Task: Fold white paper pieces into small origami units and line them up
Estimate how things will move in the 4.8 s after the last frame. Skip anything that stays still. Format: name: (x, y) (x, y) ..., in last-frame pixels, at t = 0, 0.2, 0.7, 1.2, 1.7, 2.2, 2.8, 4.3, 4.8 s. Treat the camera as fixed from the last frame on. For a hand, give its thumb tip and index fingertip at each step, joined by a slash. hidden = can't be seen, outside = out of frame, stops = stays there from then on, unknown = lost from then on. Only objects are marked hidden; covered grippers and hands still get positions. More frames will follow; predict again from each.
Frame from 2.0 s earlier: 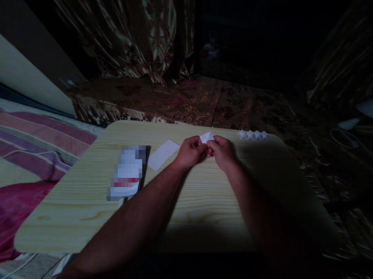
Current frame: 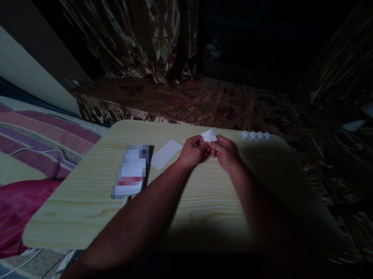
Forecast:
folded white origami paper: (209, 136) (209, 136) (211, 135) (210, 135) (210, 136) (207, 137) (207, 139) (205, 144) (205, 142)
left hand: (213, 142)/(207, 148) (212, 142)/(208, 147) (213, 142)/(209, 146) (210, 139)/(207, 143) (208, 139)/(205, 139) (208, 142)/(206, 135) stops

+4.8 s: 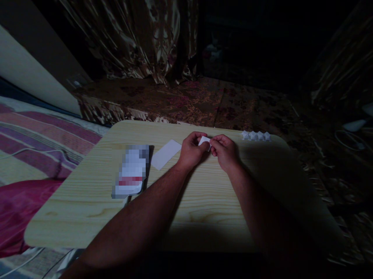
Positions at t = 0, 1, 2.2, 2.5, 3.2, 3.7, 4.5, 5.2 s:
folded white origami paper: (205, 142) (203, 140) (207, 148) (207, 152) (207, 155) (210, 155) stops
left hand: (208, 144)/(207, 136) (204, 141)/(203, 135) (210, 147)/(207, 139) (210, 147)/(208, 144) (211, 151)/(208, 145) (211, 152)/(208, 146) stops
right hand: (211, 140)/(213, 142) (208, 144)/(211, 141) (211, 147)/(211, 146) (210, 150)/(211, 148) stops

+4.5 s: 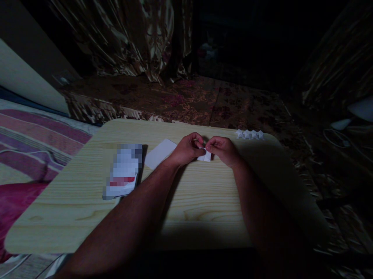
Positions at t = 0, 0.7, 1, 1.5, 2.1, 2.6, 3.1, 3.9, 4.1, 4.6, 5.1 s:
folded white origami paper: (205, 155) (205, 155) (205, 154) (205, 152) (201, 141) (201, 137) stops
left hand: (206, 153)/(203, 144) (206, 153)/(202, 144) (207, 153)/(202, 144) (208, 151)/(202, 142) (205, 144)/(198, 135) (207, 142)/(203, 141) (206, 142)/(203, 143) stops
right hand: (206, 147)/(208, 148) (205, 147)/(207, 148) (205, 146)/(207, 147) (205, 145)/(208, 146) (205, 143)/(210, 139) (206, 141)/(208, 141) (206, 142)/(207, 142) (205, 143)/(206, 143) (205, 143)/(205, 143) (205, 142)/(206, 143) (205, 145)/(205, 146)

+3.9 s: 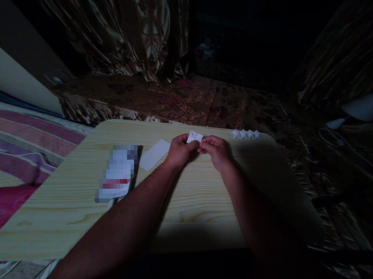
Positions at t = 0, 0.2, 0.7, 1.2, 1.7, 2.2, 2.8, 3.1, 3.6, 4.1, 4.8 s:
folded white origami paper: (195, 137) (195, 138) (196, 137) (195, 138) (195, 138) (197, 138) (200, 137) stops

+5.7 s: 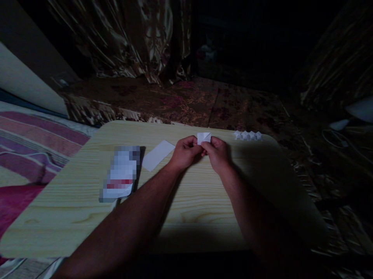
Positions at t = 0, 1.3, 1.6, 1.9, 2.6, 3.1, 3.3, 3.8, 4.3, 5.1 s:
folded white origami paper: (204, 138) (199, 137) (200, 138) (200, 138) (197, 135) (198, 137) (199, 137) (198, 138) stops
left hand: (206, 148)/(200, 149) (199, 140)/(195, 145) (198, 142)/(195, 146) (200, 144)/(197, 146) (200, 141)/(195, 143) (201, 143)/(198, 143) (202, 142)/(200, 145) (201, 141)/(200, 148) (202, 145)/(199, 148) (200, 145)/(198, 147)

